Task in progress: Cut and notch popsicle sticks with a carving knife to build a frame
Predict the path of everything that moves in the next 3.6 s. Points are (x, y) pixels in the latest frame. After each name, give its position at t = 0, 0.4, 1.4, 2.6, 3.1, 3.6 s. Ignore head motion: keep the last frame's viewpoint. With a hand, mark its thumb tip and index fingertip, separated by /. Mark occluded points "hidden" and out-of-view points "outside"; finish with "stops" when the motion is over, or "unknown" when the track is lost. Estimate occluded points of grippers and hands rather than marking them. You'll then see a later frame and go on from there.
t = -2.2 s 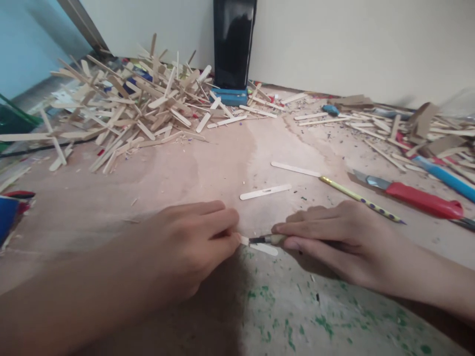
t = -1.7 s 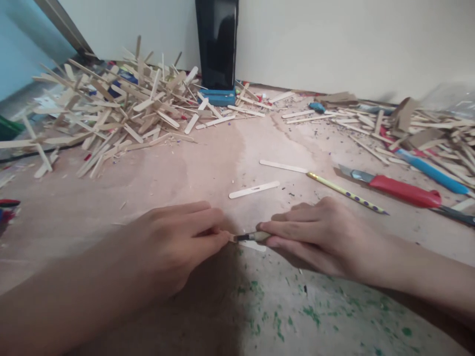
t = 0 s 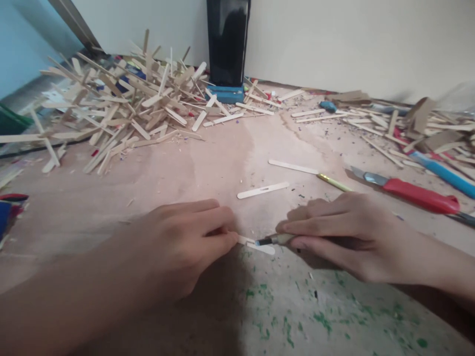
carving knife: (282, 238) (278, 238) (282, 232) (287, 225) (282, 234) (285, 242)
notched popsicle stick: (251, 243) (250, 244) (252, 243) (255, 240) (238, 185) hidden
notched popsicle stick: (263, 190) (263, 190) (263, 190) (264, 190) (273, 181) (268, 209)
left hand: (213, 231)/(229, 255) (209, 233)/(224, 256) (217, 232)/(233, 255) (226, 222)/(232, 244) (242, 205)/(226, 206) unknown
right hand: (291, 243)/(276, 244) (289, 244)/(273, 242) (289, 233)/(274, 242) (291, 191)/(277, 193) (300, 193)/(293, 208) (296, 218)/(291, 234)

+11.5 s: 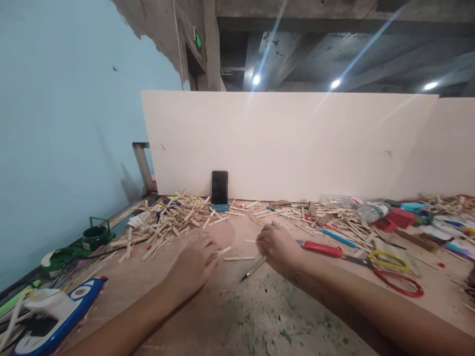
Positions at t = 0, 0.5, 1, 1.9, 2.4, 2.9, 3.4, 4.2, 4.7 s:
carving knife: (253, 270) (256, 266) (258, 263) (262, 255) (256, 266) (255, 267) (249, 268) (248, 268) (255, 266)
notched popsicle stick: (223, 252) (222, 253) (213, 254) stops
popsicle stick: (252, 241) (249, 243) (237, 277) (238, 299) (235, 294) (231, 295) stops
left hand: (223, 260)/(220, 253) (224, 256)/(225, 258) (206, 249)/(211, 256) (223, 305)/(223, 317) (221, 302)/(221, 311) (222, 300)/(218, 309) (221, 294)/(217, 308) (224, 306)/(213, 321) unknown

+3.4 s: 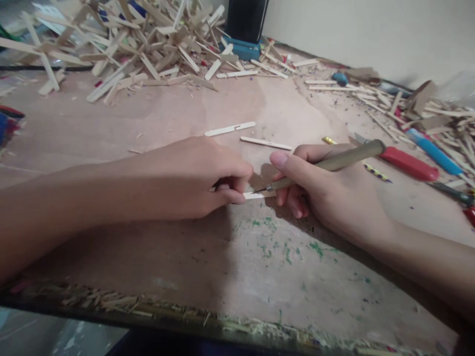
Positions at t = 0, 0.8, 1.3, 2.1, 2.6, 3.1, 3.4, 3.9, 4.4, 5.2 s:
carving knife: (325, 166) (324, 166) (327, 166) (338, 165) (325, 172) (328, 174) (331, 174) (336, 171) (352, 168) (370, 167)
popsicle stick: (254, 195) (256, 195) (257, 195) (259, 196) (254, 195) (254, 196) (255, 196) (256, 196) (263, 194) (262, 207)
left hand: (237, 187)/(229, 202) (242, 207)/(221, 213) unknown
right hand: (250, 151)/(281, 190) (246, 148)/(291, 196) (258, 158)/(293, 194) (269, 145)/(301, 184) (249, 155)/(287, 191) (248, 161)/(292, 201) (252, 158)/(296, 199) (271, 160)/(303, 198) (299, 133)/(293, 182) (294, 136)/(299, 191)

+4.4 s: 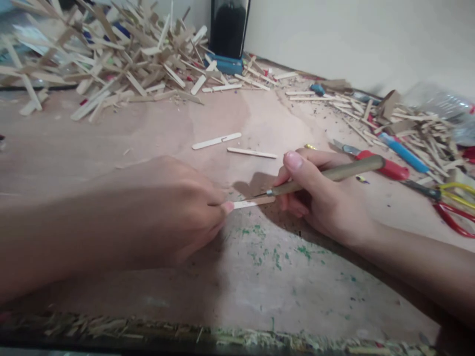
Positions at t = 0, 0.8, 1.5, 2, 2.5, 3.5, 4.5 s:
carving knife: (323, 177) (338, 175) (350, 139) (372, 135) (363, 157) (305, 185) (312, 188)
popsicle stick: (249, 203) (248, 215) (243, 216) (243, 217) (245, 212) (242, 211) (243, 208)
left hand: (228, 207)/(201, 231) (249, 223)/(249, 211) (240, 230)/(254, 190) (235, 229)/(255, 195) (247, 226)/(252, 186) (246, 227)/(248, 187) (246, 229)/(252, 185)
right hand: (274, 147)/(276, 190) (271, 150)/(282, 198) (388, 58)/(329, 137) (406, 65)/(328, 130) (311, 154)/(294, 157) (260, 195)/(253, 195) (260, 196)/(259, 196)

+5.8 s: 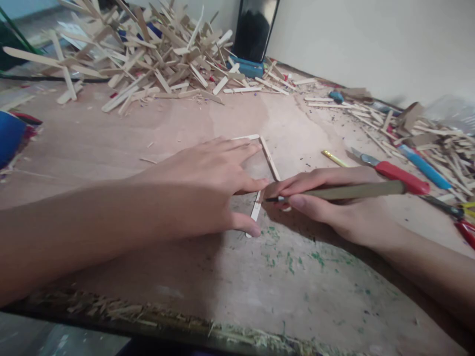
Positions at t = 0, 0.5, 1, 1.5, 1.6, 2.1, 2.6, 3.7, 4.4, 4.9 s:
carving knife: (334, 194) (328, 194) (330, 203) (332, 197) (329, 197) (337, 198) (368, 173) (446, 274) (371, 265) (310, 277)
popsicle stick: (256, 210) (256, 209) (256, 208) (256, 210) (256, 208) (258, 209) (254, 206) (251, 242) (265, 250) (268, 256)
left hand: (260, 231)/(265, 188) (260, 231)/(267, 188) (261, 232)/(261, 187) (257, 232)/(264, 190) (258, 232)/(265, 190) (258, 232)/(263, 185) (250, 220)/(251, 207) (223, 230)/(230, 239) (265, 282)/(269, 224) (266, 291)/(275, 223)
right hand: (279, 199)/(277, 201) (275, 203)/(274, 203) (279, 205)/(281, 210) (276, 202)/(276, 205) (276, 202)/(274, 205) (280, 200)/(279, 201) (311, 162)/(300, 178) (377, 293)/(349, 279) (398, 280)/(370, 288) (367, 300)/(306, 278)

